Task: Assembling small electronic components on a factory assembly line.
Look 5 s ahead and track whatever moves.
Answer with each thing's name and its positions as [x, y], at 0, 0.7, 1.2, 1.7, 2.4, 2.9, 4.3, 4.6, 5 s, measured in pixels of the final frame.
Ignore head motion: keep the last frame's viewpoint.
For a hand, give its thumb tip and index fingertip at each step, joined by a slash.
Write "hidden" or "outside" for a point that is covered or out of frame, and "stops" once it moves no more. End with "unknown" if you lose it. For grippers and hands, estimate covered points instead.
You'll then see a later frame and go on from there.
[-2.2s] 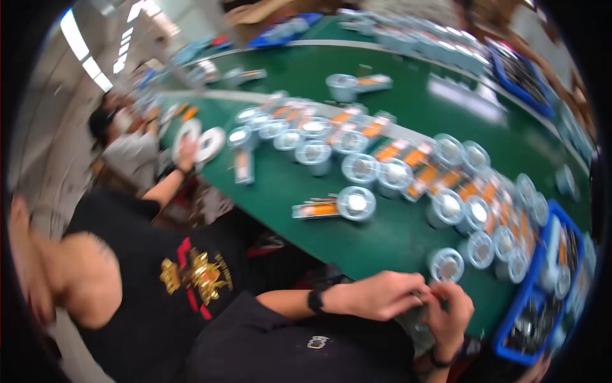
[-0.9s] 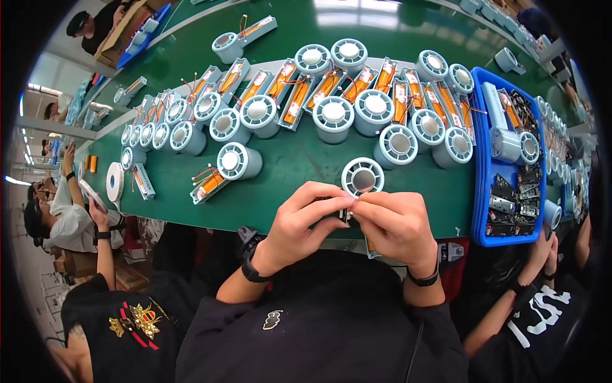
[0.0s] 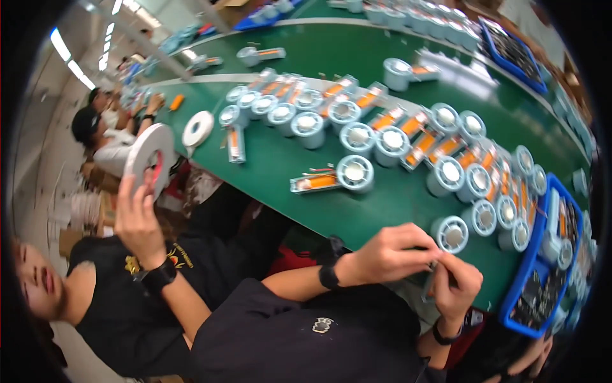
small black circuit board: [432, 265] [417, 265] [407, 264] [408, 265] [428, 259] [426, 264] hidden [412, 260] [425, 259]
left hand: [426, 266]/[435, 254] [436, 268]/[441, 256] outside outside [406, 301]/[417, 269] [417, 270]/[437, 251] [435, 277]/[443, 263] [412, 269]/[424, 253] [417, 274]/[428, 261]
right hand: [438, 263]/[439, 255] [442, 256]/[446, 246] [421, 272]/[423, 270] [420, 268]/[422, 263] [441, 270]/[453, 267] [441, 264]/[448, 268] [448, 262]/[446, 258] [434, 262]/[434, 250] [431, 268]/[433, 263]

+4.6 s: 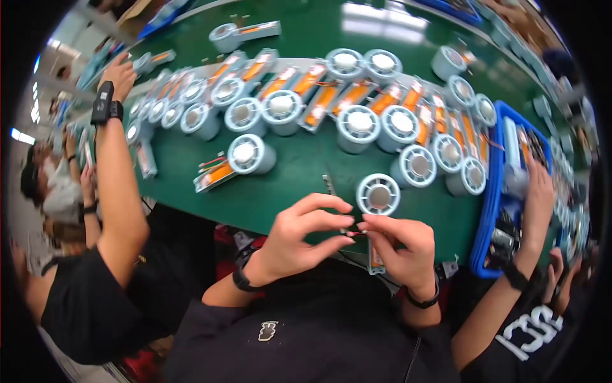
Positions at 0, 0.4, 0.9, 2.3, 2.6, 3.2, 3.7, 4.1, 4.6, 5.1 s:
light blue handheld fan body: [378, 211] [378, 211] [378, 211] [378, 211] [378, 211] [378, 211] [378, 211] [378, 211] [390, 215] [386, 228]
small black circuit board: [346, 231] [362, 227] [351, 197] [352, 190] [352, 194] [352, 193] [375, 225] [404, 230] [416, 228] [428, 226]
left hand: [349, 241]/[357, 222] [356, 244]/[364, 230] [365, 240]/[367, 232] [374, 232]/[380, 224] [375, 230]/[379, 221] [371, 236]/[376, 225] [383, 230]/[382, 213] [406, 244]/[410, 218] [400, 226]/[405, 221] [415, 227]/[415, 214]
right hand: [374, 228]/[370, 216] [372, 235]/[371, 231] [376, 233]/[374, 225] [384, 224]/[388, 196] [383, 225]/[388, 195] [387, 230]/[397, 201] [397, 227]/[399, 218] [397, 244]/[396, 238] [413, 235]/[422, 227] [423, 232]/[425, 219]

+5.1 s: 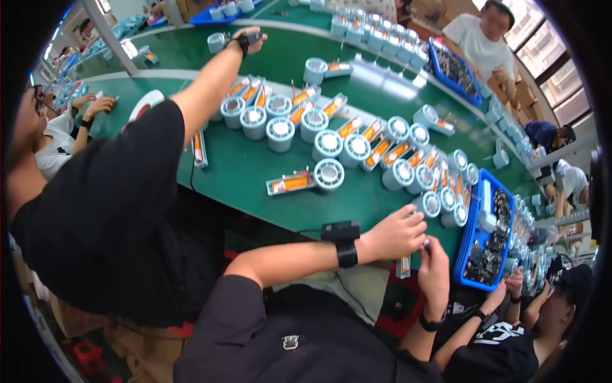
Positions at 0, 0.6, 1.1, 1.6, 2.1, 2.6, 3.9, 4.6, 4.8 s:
light blue handheld fan body: [409, 239] [413, 228] [420, 226] [421, 231] [428, 234] [491, 134] [352, 43] stops
small black circuit board: [426, 245] [415, 239] [418, 243] [408, 237] [403, 244] hidden hidden hidden hidden
light blue handheld fan body: [432, 119] [432, 119] [432, 119] [432, 119] [432, 119] [432, 119] [445, 106] [327, 33] [269, 42]
left hand: [418, 245]/[418, 237] [403, 237]/[404, 233] [397, 237]/[399, 229] [397, 236]/[397, 232] [398, 237]/[400, 233] [442, 124]/[440, 119] [412, 131]/[402, 105] [323, 56]/[303, 41] [273, 58]/[253, 49]
right hand: [423, 250]/[424, 241] [414, 246]/[414, 230] [410, 244]/[417, 230] [406, 241]/[410, 229] [412, 250]/[411, 239] [415, 254]/[411, 249] [428, 248]/[423, 245] stops

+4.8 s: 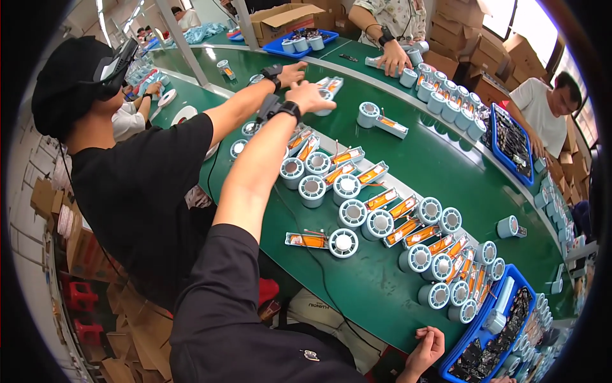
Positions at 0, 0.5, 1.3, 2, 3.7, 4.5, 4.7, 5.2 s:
light blue handheld fan body: [379, 119] [379, 119] [379, 119] [302, 77] [222, 87] hidden hidden hidden
light blue handheld fan body: [324, 96] [276, 98] hidden hidden hidden hidden hidden hidden
light blue handheld fan body: [328, 242] [328, 242] [328, 242] [328, 242] [328, 242] [328, 242] [328, 242] [385, 313]
left hand: [333, 108]/[317, 93] [286, 97]/[265, 96] [331, 117]/[328, 98] [298, 87]/[293, 80] [208, 91]/[203, 88] [270, 108]/[263, 104] [303, 137]/[297, 139] [348, 312]/[345, 297]
right hand: [432, 332]/[428, 328] [432, 333]/[429, 329] [429, 334]/[427, 329] [430, 332]/[426, 329] [423, 332]/[422, 327] [424, 332]/[421, 328] [425, 333]/[422, 328] [480, 345]/[482, 339]

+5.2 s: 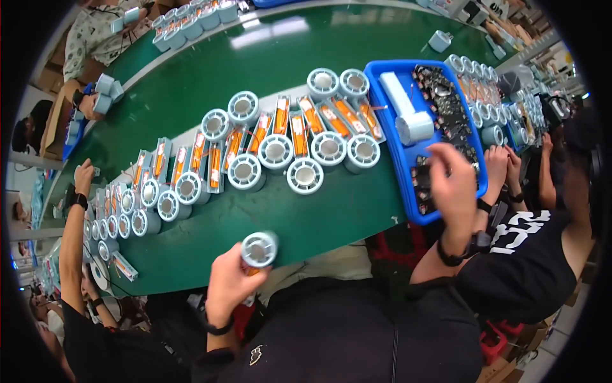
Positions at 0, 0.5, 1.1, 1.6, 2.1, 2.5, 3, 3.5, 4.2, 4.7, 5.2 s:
light blue handheld fan body: [256, 259] [275, 229] stops
small black circuit board: hidden hidden [417, 190] [228, 279] [249, 254] [259, 245] [259, 248] [265, 253] [267, 248] [273, 249] [260, 246]
left hand: [267, 265]/[250, 258] [229, 253]/[226, 258] [249, 273]/[240, 264] [241, 274]/[237, 266] [255, 251]/[259, 235] [258, 252]/[262, 225] [261, 251]/[260, 242] [267, 259]/[268, 250] [270, 255]/[269, 245] [275, 255]/[278, 250] [262, 255]/[254, 235]
right hand: [430, 160]/[426, 152] [429, 165]/[433, 154] [417, 185]/[419, 186] [294, 263]/[282, 262] [278, 249]/[265, 245] [278, 243]/[262, 237] [270, 247]/[262, 242] [275, 250]/[271, 244] [273, 252]/[274, 249] [278, 247]/[278, 243] [286, 235]/[266, 232]

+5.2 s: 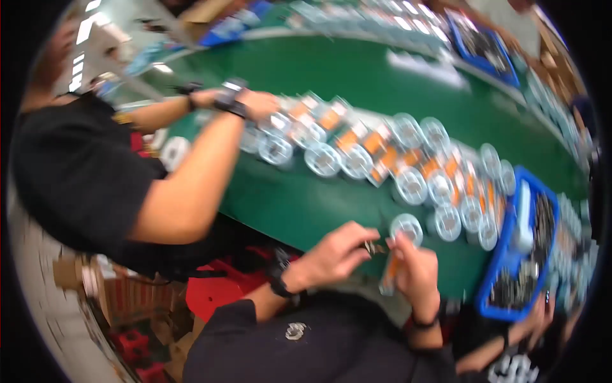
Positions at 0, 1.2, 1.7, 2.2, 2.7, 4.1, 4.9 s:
small black circuit board: [371, 248] [363, 246] [374, 242] [379, 249] [380, 255] [389, 261] [388, 260]
left hand: [365, 255]/[376, 236] [364, 256]/[377, 234] [369, 246]/[384, 230] [374, 253]/[385, 237] [377, 259]/[388, 244] [386, 261]/[396, 255] [383, 260]/[393, 252]
right hand: [398, 253]/[389, 241] [399, 242]/[398, 236] [389, 250]/[390, 235] [394, 249]/[390, 243] [389, 256]/[388, 252] [400, 259]/[398, 257] [396, 259]/[394, 256]

